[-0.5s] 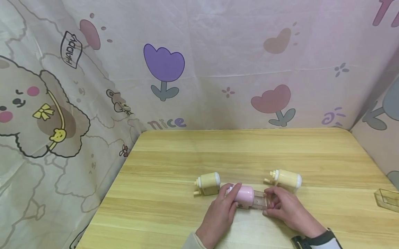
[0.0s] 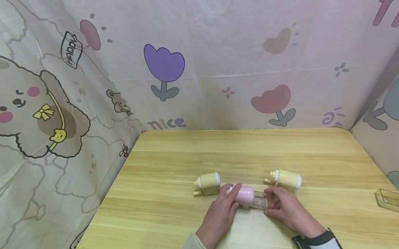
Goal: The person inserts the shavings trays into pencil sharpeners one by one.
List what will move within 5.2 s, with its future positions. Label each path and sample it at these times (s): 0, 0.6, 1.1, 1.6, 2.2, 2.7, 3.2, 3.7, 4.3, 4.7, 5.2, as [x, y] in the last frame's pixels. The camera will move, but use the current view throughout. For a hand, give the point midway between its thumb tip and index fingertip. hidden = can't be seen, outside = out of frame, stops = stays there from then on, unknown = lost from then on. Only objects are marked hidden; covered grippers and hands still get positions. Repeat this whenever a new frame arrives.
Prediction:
clear pink shavings tray: [263, 201] [262, 199] [263, 202] [259, 201] [259, 201] [257, 201] [256, 201] [256, 201] [255, 202] hidden hidden
right hand: [263, 205] [262, 201] [261, 204] [258, 204] [257, 204] [254, 204] [251, 203] [250, 204] [249, 204] stops

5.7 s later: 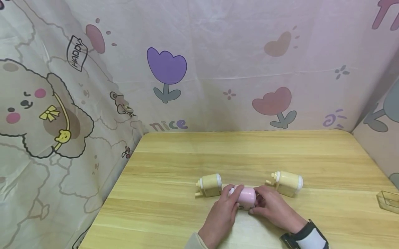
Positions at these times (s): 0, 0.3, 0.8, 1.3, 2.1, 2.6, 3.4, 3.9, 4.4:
pink pencil sharpener: [246, 198] [246, 198] [246, 198] [246, 195] [246, 181] stops
left hand: [239, 197] [239, 197] [239, 197] [239, 194] [238, 179] [244, 202] [244, 210] stops
right hand: [247, 205] [247, 206] [246, 206] [266, 212] [328, 191] [378, 195] [394, 206] unknown

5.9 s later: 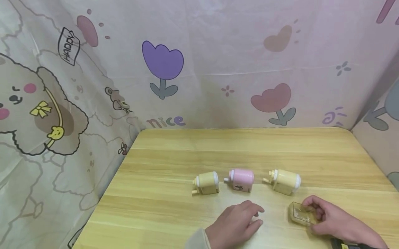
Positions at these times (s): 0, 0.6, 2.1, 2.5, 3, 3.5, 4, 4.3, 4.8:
yellow pencil sharpener: [285, 181] [285, 181] [263, 209] [249, 207] stops
clear yellow shavings tray: [304, 215] [301, 218] [298, 215] [298, 215] [297, 215] [294, 216] [278, 222] [276, 222] [270, 224]
left hand: [260, 217] [280, 175] [257, 209] [245, 208] stops
right hand: [305, 220] [301, 222] [299, 220] [299, 220] [298, 220] [293, 221] [279, 227] [278, 229] [272, 230]

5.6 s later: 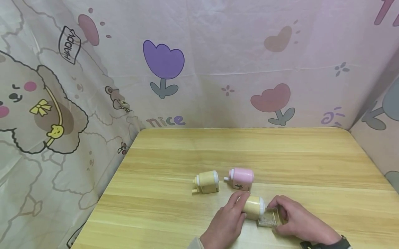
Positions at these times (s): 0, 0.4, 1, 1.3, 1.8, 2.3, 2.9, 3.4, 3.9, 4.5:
right hand: [271, 224] [272, 226] [271, 225] [271, 225] [270, 220] [270, 221] [271, 224] [269, 220] [267, 219] [265, 217]

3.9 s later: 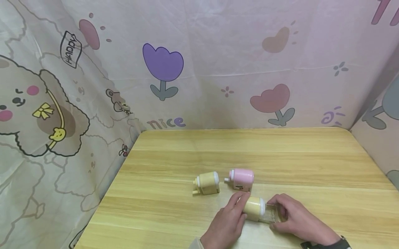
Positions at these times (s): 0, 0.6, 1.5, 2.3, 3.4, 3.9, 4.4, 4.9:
right hand: [267, 219] [265, 217] [262, 216] [260, 218] [257, 217] stops

